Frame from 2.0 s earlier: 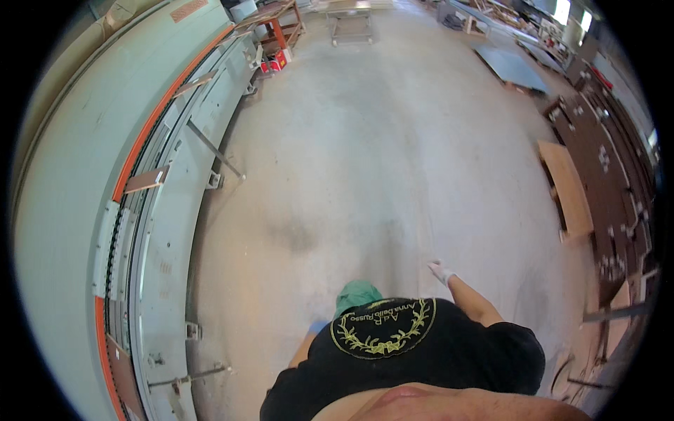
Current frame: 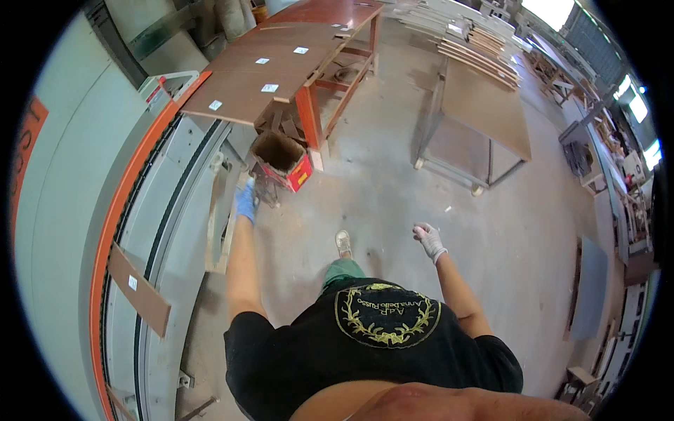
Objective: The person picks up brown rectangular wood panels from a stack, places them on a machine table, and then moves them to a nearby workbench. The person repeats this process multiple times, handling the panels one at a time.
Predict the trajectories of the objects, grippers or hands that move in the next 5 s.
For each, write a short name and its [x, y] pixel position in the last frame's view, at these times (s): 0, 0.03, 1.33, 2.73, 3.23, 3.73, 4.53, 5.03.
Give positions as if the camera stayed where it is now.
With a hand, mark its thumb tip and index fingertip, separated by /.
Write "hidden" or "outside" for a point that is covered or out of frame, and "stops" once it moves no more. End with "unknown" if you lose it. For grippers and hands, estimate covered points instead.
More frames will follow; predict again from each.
bunch of long brown panels: [237, 86] [237, 86] [262, 44] [276, 43] [292, 22] [312, 7] [303, 25] [310, 16]
medium brown labelled panel: hidden hidden [312, 35] [312, 35] [312, 35] [312, 35] [342, 16] [334, 9]
left hand: [251, 181]/[251, 184] [249, 166]/[250, 170] [281, 66]/[269, 70] [246, 61]/[239, 75] [283, 37]/[268, 50] [298, 20]/[281, 32] [288, 25]/[283, 34] [303, 20]/[285, 30]
right hand: [417, 231]/[415, 230] [415, 216]/[413, 214] [335, 37]/[337, 33] [322, 30]/[318, 21] [330, 11]/[331, 17] [343, 0]/[341, 3] outside/[348, 4] [337, 3]/[339, 12]

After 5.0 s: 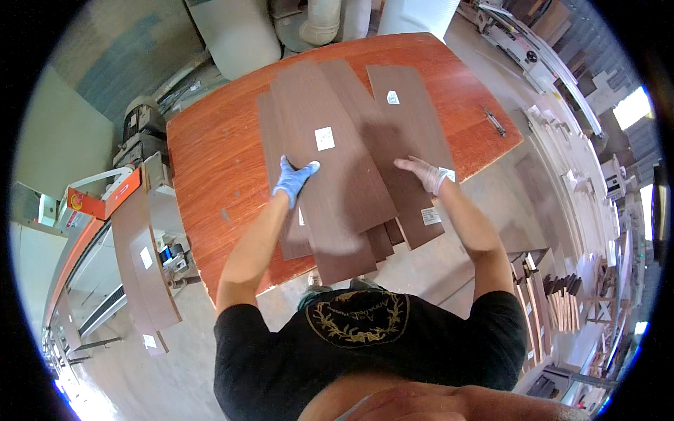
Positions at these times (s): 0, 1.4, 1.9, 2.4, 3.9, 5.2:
bunch of long brown panels: [332, 158] [340, 225] [525, 392] [483, 405] hidden [531, 388]
squarish brown panel: hidden [89, 312] [89, 312] [89, 312] [89, 312] [371, 408]
medium brown labelled panel: [416, 121] [429, 130] stops
left hand: [315, 162]/[286, 153] [344, 231]/[331, 217] [356, 296]/[372, 290] [466, 367]/[461, 364] [333, 342]/[315, 361] [430, 341]/[419, 343]
right hand: [399, 159]/[404, 159] [390, 245]/[391, 214] [401, 330]/[408, 294] [454, 410]/[460, 397] [312, 200]/[298, 187] [284, 278]/[281, 288]

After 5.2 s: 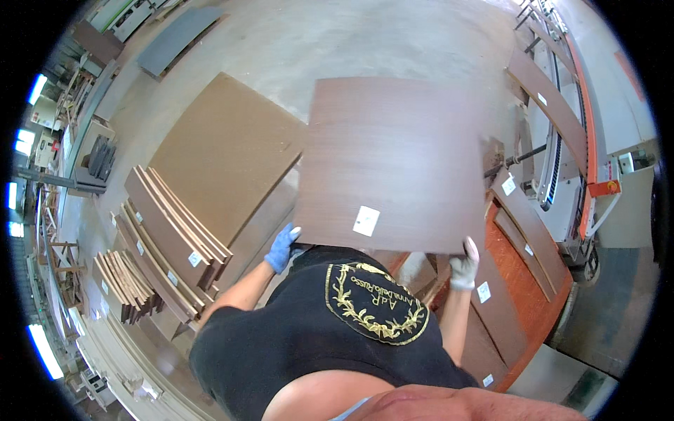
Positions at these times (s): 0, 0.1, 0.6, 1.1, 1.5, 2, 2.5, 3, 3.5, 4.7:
squarish brown panel: [392, 163] [378, 169] [301, 165] [251, 117] [348, 146] stops
large wide brown panel: [550, 105] [550, 105] [550, 105] [550, 105] [550, 105] [599, 184] [539, 204] [429, 162] [263, 144] [263, 144]
wide brown panel: [550, 44] [550, 44] [550, 44] [550, 44] [550, 44] [550, 44] [550, 44] [550, 44] [550, 44] [598, 173]
left hand: [300, 229]/[306, 221] [295, 242]/[298, 232] [368, 241]/[372, 240] [377, 144]/[388, 148] [473, 198]/[473, 196] [553, 170]/[550, 177] [475, 188]/[476, 199] [350, 169]/[357, 169] [373, 149]/[348, 132] [539, 158]/[535, 167]
right hand: [467, 242]/[465, 230] [451, 214]/[449, 205] [360, 123]/[369, 115] [321, 97]/[330, 82] [490, 226]/[493, 219] [581, 276]/[583, 270] [589, 266]/[583, 269] [557, 199]/[550, 198] [486, 205]/[476, 205] [614, 275]/[618, 282]

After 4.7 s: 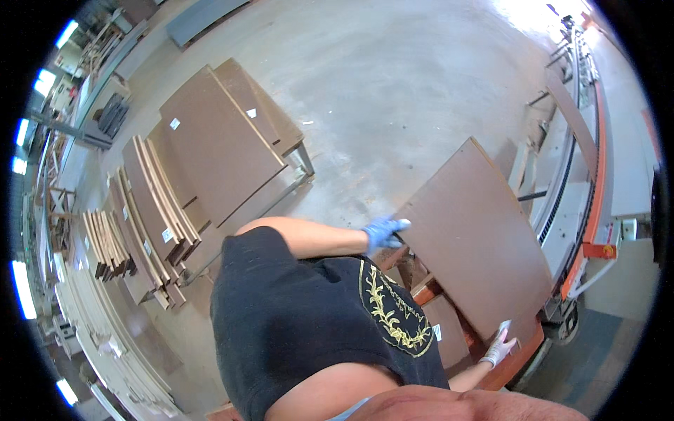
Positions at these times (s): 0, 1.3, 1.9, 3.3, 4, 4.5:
wide brown panel: [479, 242] [222, 147] [222, 147] [222, 147] hidden hidden
wide brown panel with drilled holes: [572, 116] [572, 116] [572, 116] [531, 226] [377, 159] hidden
long narrow brown panel: [493, 281] [493, 281] [493, 281] [493, 281] [493, 281] [585, 217]
left hand: [408, 221]/[408, 227] [252, 183]/[239, 157] [503, 184]/[487, 174] [370, 233]/[381, 225] [436, 205]/[416, 185] [592, 205]/[592, 186]
right hand: [504, 330]/[512, 337] [314, 192]/[313, 190] [563, 294]/[560, 290] [585, 255]/[579, 257] [567, 245]/[559, 236] [594, 288]/[592, 284]

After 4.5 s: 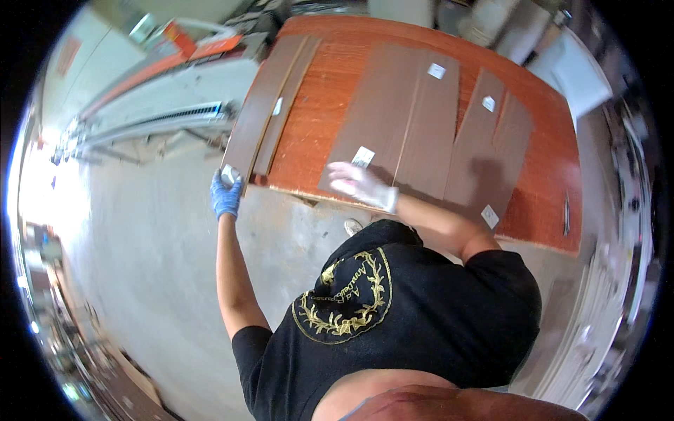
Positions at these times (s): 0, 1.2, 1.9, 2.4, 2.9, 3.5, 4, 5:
long narrow brown panel: [258, 105] [370, 125] [389, 104] [389, 104] [389, 104] hidden hidden hidden
medium brown labelled panel: [503, 163] [503, 163] [512, 168] [502, 168] [474, 146] [436, 127] [448, 199] hidden
slim brown labelled panel: [474, 142] [474, 142] [474, 142] [472, 151] [399, 107] [382, 119] [395, 196] [431, 373]
left hand: [240, 177]/[221, 172] [347, 152]/[336, 133] [459, 191]/[467, 156] [470, 160]/[461, 150] [393, 126]/[382, 111] [374, 134]/[361, 101] [345, 217]/[356, 207] [438, 366]/[432, 364]
right hand: [334, 185]/[331, 169] [434, 169]/[460, 172] [490, 211]/[512, 214] [500, 198]/[498, 196] [474, 185]/[474, 178] [433, 152]/[454, 149] [456, 230]/[463, 227] [396, 413]/[398, 405]

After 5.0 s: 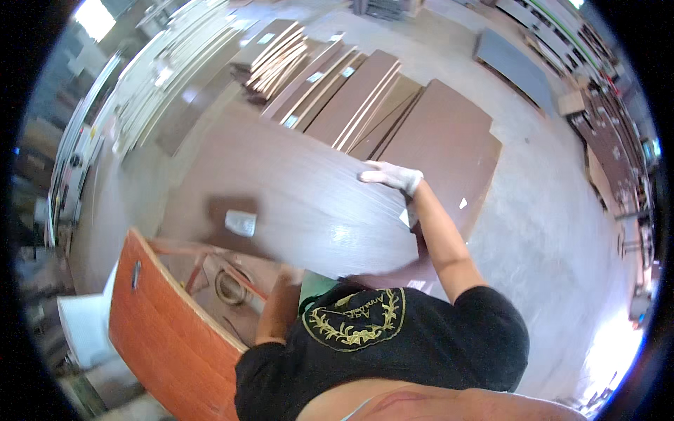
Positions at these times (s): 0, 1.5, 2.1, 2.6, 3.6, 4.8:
slim brown labelled panel: [305, 221] [315, 43] hidden hidden hidden hidden
left hand: [296, 220]/[304, 212] [299, 83]/[301, 85] [266, 117]/[264, 105] [269, 126]/[268, 102] [452, 304]/[459, 298] [545, 352]/[544, 351]
right hand: [362, 181]/[358, 172] [313, 80]/[329, 71] [259, 138]/[270, 125] [320, 150]/[340, 140] [447, 381]/[451, 386] outside

